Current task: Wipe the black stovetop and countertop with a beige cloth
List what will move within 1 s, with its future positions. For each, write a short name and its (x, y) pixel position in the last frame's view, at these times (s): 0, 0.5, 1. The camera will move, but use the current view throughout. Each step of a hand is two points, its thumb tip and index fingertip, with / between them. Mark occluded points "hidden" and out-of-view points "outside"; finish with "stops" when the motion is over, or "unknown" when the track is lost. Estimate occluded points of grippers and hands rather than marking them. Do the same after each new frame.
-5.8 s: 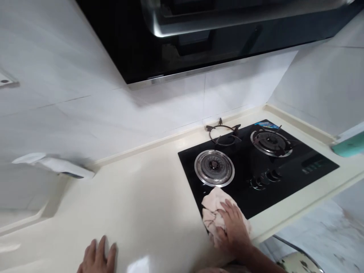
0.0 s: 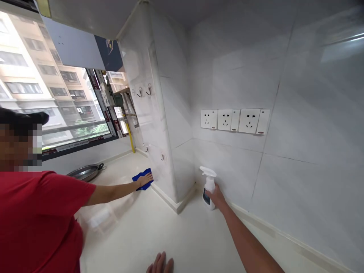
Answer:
white spray bottle: (209, 190) (239, 232) outside
right hand: (207, 187)/(210, 184) (233, 234)/(240, 224) outside

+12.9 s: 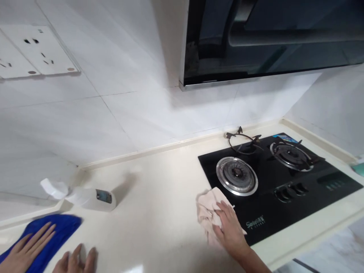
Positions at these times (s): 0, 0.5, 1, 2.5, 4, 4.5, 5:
beige cloth: (215, 215) (212, 222) (180, 227) outside outside outside outside
right hand: (218, 224)/(214, 213) (206, 229)/(204, 215) (212, 213)/(209, 201) (224, 216)/(222, 203) (227, 219)/(223, 201) unknown

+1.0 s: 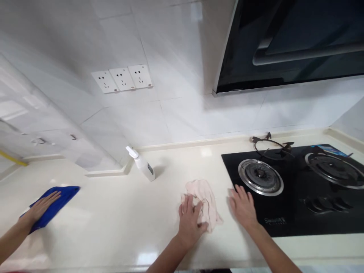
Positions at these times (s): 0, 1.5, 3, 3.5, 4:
beige cloth: (200, 203) (111, 248) (156, 252) (129, 262) (117, 214)
left hand: (205, 222)/(202, 203) (128, 237)/(123, 235) (175, 261)/(168, 250) (141, 262)/(140, 256) (128, 205)/(123, 205)
right hand: (229, 199)/(227, 191) (241, 206)/(240, 196) (243, 208)/(242, 195) unknown

